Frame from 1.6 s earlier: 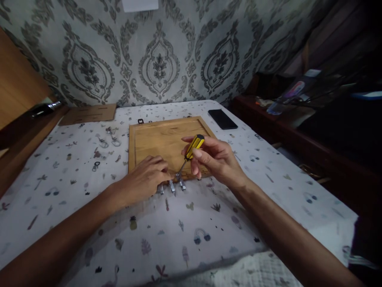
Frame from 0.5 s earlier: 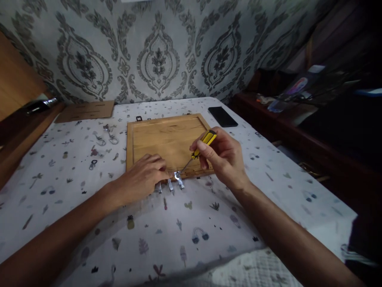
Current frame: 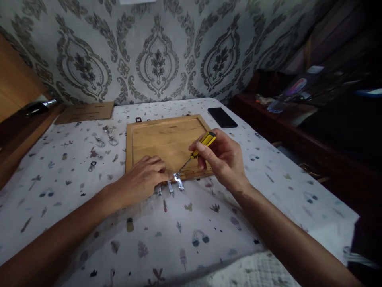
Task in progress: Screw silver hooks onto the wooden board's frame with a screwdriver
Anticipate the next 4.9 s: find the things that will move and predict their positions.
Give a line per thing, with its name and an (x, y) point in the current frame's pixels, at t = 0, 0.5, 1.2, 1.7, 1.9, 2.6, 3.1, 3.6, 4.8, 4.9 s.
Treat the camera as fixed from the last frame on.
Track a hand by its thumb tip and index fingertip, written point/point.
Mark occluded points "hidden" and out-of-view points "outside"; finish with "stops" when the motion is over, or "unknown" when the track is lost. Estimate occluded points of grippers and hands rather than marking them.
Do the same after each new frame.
yellow and black screwdriver: (198, 151) (196, 152) (197, 153) (194, 154) (195, 154) (193, 156) stops
left hand: (159, 175)/(171, 183) (159, 176)/(171, 183) (161, 176)/(169, 184) (161, 178)/(166, 187) (160, 178)/(166, 187) (162, 178)/(168, 186) (161, 174)/(175, 183) (114, 131)/(126, 125) (111, 162)/(111, 167) (111, 163)/(110, 168)
right hand: (192, 143)/(201, 149) (190, 147)/(197, 151) (192, 146)/(199, 152) (186, 151)/(193, 156) (187, 150)/(194, 155) (185, 153)/(193, 158) (183, 155)/(190, 159) (178, 154)/(187, 159) (184, 154)/(189, 160) (183, 154)/(190, 160)

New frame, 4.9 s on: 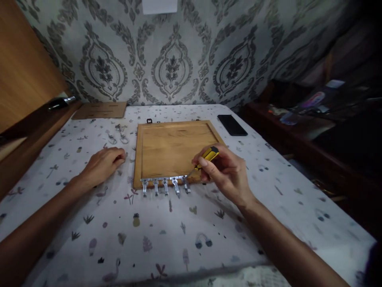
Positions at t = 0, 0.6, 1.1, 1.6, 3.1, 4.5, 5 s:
left hand: (121, 159)/(120, 164) (121, 162)/(119, 164) (119, 161)/(117, 164) (141, 165)/(139, 167) (189, 183)/(184, 174) (171, 177)/(182, 183) (173, 179)/(179, 183)

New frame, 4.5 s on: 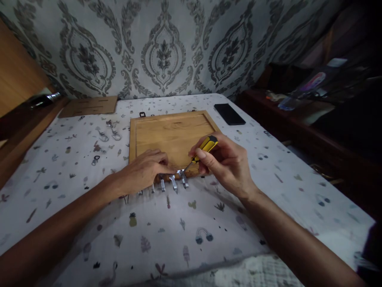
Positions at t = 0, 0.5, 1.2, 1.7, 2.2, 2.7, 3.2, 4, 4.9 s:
yellow and black screwdriver: (201, 152) (201, 152) (213, 151) (212, 149) (209, 151) (205, 151) (204, 154) (200, 150) (203, 153)
left hand: (167, 172)/(179, 178) (170, 174)/(177, 178) (161, 170)/(175, 180) (160, 170)/(175, 179) (162, 172)/(174, 181) stops
right hand: (193, 150)/(199, 155) (193, 149)/(199, 155) (206, 143)/(208, 151) (205, 144)/(206, 151) (202, 145)/(205, 152) (202, 149)/(200, 140) (201, 151)/(210, 144) (203, 149)/(196, 136) (199, 151)/(209, 145)

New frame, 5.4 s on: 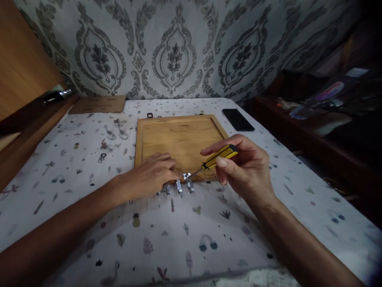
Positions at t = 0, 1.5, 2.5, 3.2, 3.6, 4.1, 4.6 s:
yellow and black screwdriver: (215, 159) (210, 160) (207, 154) (213, 153) (211, 154) (208, 155) (202, 153)
right hand: (213, 157)/(221, 152) (215, 159)/(210, 147) (214, 148)/(203, 135) (219, 143)/(218, 137) (216, 144)/(215, 140) (207, 147)/(221, 145) (195, 150)/(208, 145)

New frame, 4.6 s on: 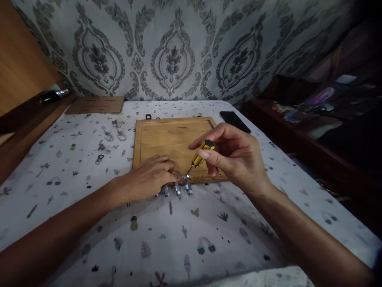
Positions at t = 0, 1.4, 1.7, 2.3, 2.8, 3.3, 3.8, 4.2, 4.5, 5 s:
yellow and black screwdriver: (201, 156) (209, 158) (214, 157) (209, 160) (207, 160) (209, 162) (213, 158) (211, 159) stops
right hand: (194, 153)/(207, 148) (212, 152)/(213, 147) (218, 149)/(217, 145) (207, 156)/(214, 153) (213, 157)/(208, 148) (212, 157)/(210, 149) (218, 148)/(224, 146) (215, 150)/(222, 149) (218, 154)/(214, 140) (216, 156)/(215, 145)

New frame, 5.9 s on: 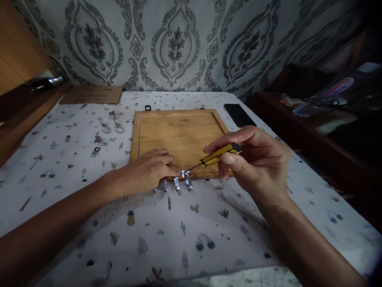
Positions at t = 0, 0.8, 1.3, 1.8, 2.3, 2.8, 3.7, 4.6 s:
right hand: (218, 153)/(222, 148) (219, 154)/(213, 135) (218, 153)/(213, 136) (226, 143)/(238, 141) (215, 149)/(230, 146) (219, 159)/(211, 149) (216, 159)/(227, 151) (221, 146)/(229, 144)

